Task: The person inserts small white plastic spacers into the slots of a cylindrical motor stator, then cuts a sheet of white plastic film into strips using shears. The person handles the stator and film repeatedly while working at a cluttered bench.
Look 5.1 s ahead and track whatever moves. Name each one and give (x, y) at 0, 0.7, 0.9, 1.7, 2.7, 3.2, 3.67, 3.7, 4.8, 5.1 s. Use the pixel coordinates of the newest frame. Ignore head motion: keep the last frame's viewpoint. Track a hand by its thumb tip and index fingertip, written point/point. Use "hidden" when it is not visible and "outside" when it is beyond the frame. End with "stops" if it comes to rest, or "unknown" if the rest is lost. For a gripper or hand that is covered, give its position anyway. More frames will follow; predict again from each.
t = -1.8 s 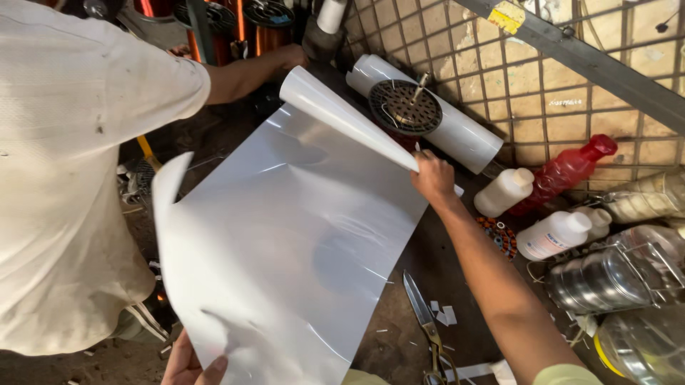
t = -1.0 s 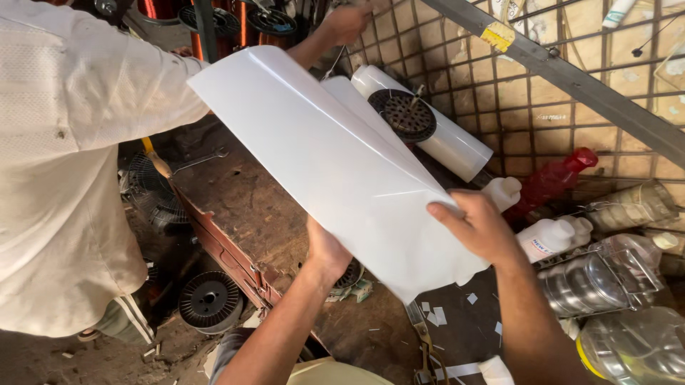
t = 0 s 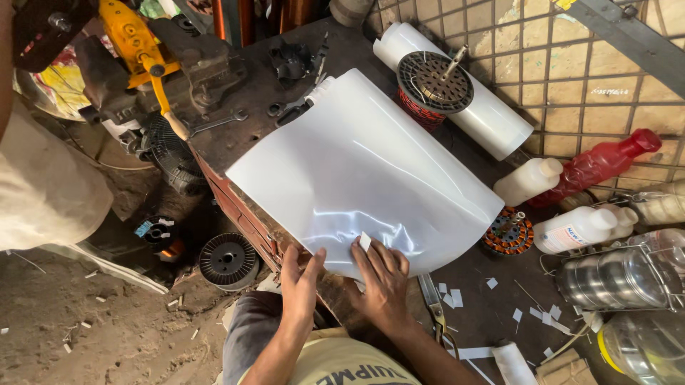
large white plastic film sheet: (364, 176) (360, 150) (354, 158) (330, 165) (330, 165) (330, 165) (330, 165) (330, 165) (330, 165) (347, 161)
small white plastic spacer piece: (365, 242) (358, 176) (357, 198) (364, 267) hidden hidden hidden hidden (293, 312) (306, 305)
left hand: (321, 254)/(315, 243) (324, 241)/(328, 233) (340, 252)/(337, 242) (345, 290)/(321, 262) (340, 280)/(340, 265) (326, 252)/(320, 243) (345, 266)/(344, 258) (345, 268)/(344, 259) (282, 315)/(282, 311) (293, 307)/(293, 304)
right hand: (345, 277)/(355, 244) (324, 227)/(347, 182) (360, 201)/(362, 180) (378, 279)/(374, 260) (353, 212)/(352, 208) unknown

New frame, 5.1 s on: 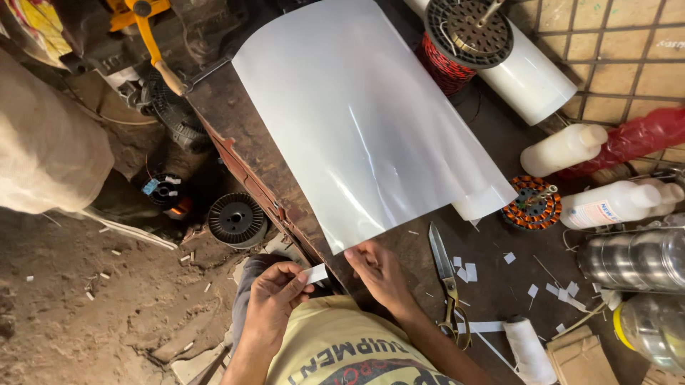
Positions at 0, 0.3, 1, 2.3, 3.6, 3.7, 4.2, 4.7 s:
large white plastic film sheet: (364, 123) (372, 114) (409, 124) (400, 129) (376, 136) (366, 134) (350, 146) (363, 165)
small white plastic spacer piece: (315, 274) (322, 269) (350, 250) (369, 241) (356, 227) (354, 225) (358, 230) (367, 246)
brass-handled shears: (448, 284) (448, 284) (448, 284) (448, 284) (452, 289) (461, 291) (441, 308) (432, 290)
left hand: (302, 276)/(302, 272) (310, 271)/(312, 269) (336, 253)/(336, 248) (358, 244)/(359, 236) (342, 229)/(345, 216) (340, 226)/(342, 214) (340, 237)/(343, 214) (350, 254)/(355, 222)
right hand: (351, 255)/(353, 259) (352, 235)/(368, 252) (406, 225)/(393, 248) (472, 186)/(480, 172) (455, 333)/(460, 313) (469, 330)/(473, 318) (488, 356)/(439, 336) (469, 355)/(422, 320)

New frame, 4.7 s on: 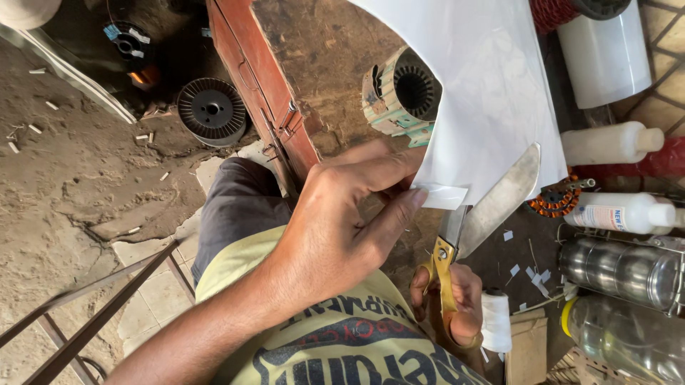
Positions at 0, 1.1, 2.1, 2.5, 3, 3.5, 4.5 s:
large white plastic film sheet: (487, 86) (521, 113) (464, 94) (455, 104) (444, 110) (440, 113) (464, 111)
small white plastic spacer piece: (444, 197) (424, 182) (405, 197) (410, 202) (406, 203) (403, 203) (396, 193)
brass-handled shears: (444, 251) (425, 247) hidden hidden hidden hidden hidden
left hand: (416, 200)/(439, 162) (402, 182)/(413, 159) (393, 202)/(395, 190) (399, 210)/(410, 190) (395, 210)/(399, 187) (390, 211)/(394, 189) (398, 204)/(402, 186)
right hand: (472, 326)/(419, 276) (443, 318)/(407, 280) (429, 197)/(423, 184) (432, 197)/(429, 194) (427, 195)/(425, 201) (425, 196)/(428, 207) (418, 195)/(414, 200)

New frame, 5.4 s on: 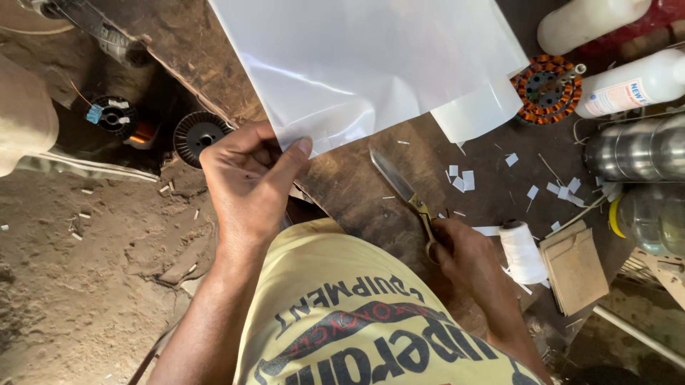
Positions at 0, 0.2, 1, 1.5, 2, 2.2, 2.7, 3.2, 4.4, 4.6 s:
large white plastic film sheet: (369, 48) (388, 37) (365, 50) (357, 52) (360, 51) (361, 24) (361, 24) outside outside outside
small white plastic spacer piece: (307, 147) (309, 140) (330, 139) (328, 140) (329, 140) (341, 175) (352, 183) stops
brass-handled shears: (418, 205) (422, 213) (366, 189) (365, 188) (366, 188) (367, 190) (362, 189) (364, 184) (366, 167) (365, 167)
left hand: (304, 144)/(301, 134) (305, 136)/(304, 122) (326, 136)/(326, 126) (326, 136)/(324, 126) (328, 140)/(325, 130) (329, 172)/(332, 151) (310, 146)/(285, 111) (321, 129)/(309, 130) (316, 107)/(299, 115) (315, 108)/(299, 114)
right hand: (435, 249)/(437, 229) (431, 246)/(431, 251) (398, 244)/(371, 232) (369, 240)/(374, 235) (363, 238)/(374, 235) (367, 241)/(377, 237) (366, 238)/(375, 236) (367, 232)/(376, 229) (388, 214)/(374, 211) (384, 214)/(373, 210)

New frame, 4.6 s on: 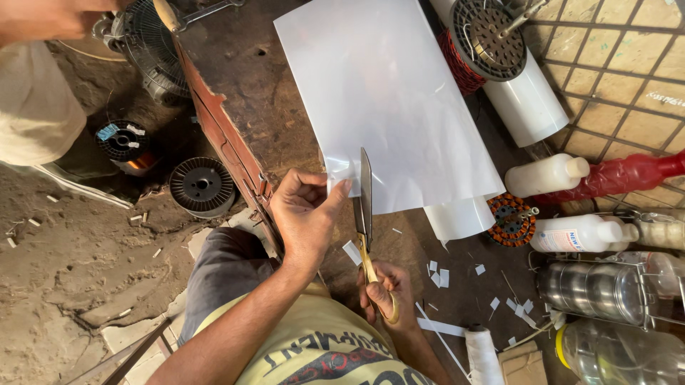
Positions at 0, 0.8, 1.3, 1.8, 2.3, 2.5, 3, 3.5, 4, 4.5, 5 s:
large white plastic film sheet: (387, 112) (389, 114) (386, 103) (378, 115) (380, 126) (373, 129) (372, 129) (370, 133) (369, 135) (375, 129) (378, 130)
brass-handled shears: (364, 242) (363, 242) (362, 243) (360, 253) (374, 270) (366, 267) (356, 250) stops
left hand: (344, 182)/(329, 183) (352, 194)/(328, 173) (338, 169)/(326, 181) (322, 165)/(307, 153) (333, 183)/(314, 157) (332, 191)/(312, 167) (326, 194)/(308, 171) (327, 194)/(309, 171) (333, 206)/(308, 170) (326, 170)/(322, 188) (319, 168)/(308, 157)
right hand: (374, 286)/(359, 283) (352, 283)/(358, 285) (353, 282)/(359, 285) (369, 287)/(363, 296) (402, 302)/(383, 313) (392, 298)/(376, 311) (366, 282)/(360, 296) (354, 288)/(361, 300) (355, 285)/(363, 297) (357, 289)/(367, 303) (353, 288)/(364, 303)

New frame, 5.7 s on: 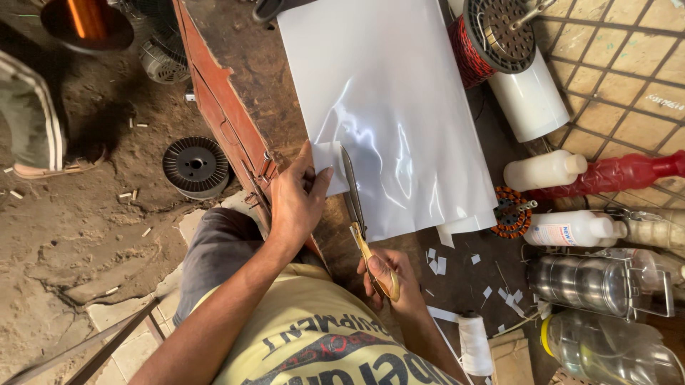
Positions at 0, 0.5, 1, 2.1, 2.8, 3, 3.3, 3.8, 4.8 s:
large white plastic film sheet: (385, 118) (385, 122) (385, 125) (385, 126) (387, 130) (384, 135) (387, 137) (390, 142) (388, 148)
brass-handled shears: (358, 230) (355, 233) (355, 234) (356, 227) (355, 241) (360, 245) (357, 222) stops
left hand: (328, 171)/(306, 141) (327, 174)/(304, 143) (327, 174)/(305, 143) (327, 168)/(303, 136) (317, 156)/(294, 129) (319, 164)/(296, 136) (322, 169)/(299, 142) (324, 171)/(303, 144) (320, 158)/(299, 132)
right hand: (373, 256)/(362, 272) (353, 268)/(359, 279) (349, 272)/(361, 284) (360, 256)/(361, 270) (356, 278)/(362, 289) (370, 282)/(367, 294) (372, 252)/(362, 267) (360, 260)/(361, 272) (362, 255)/(361, 267)

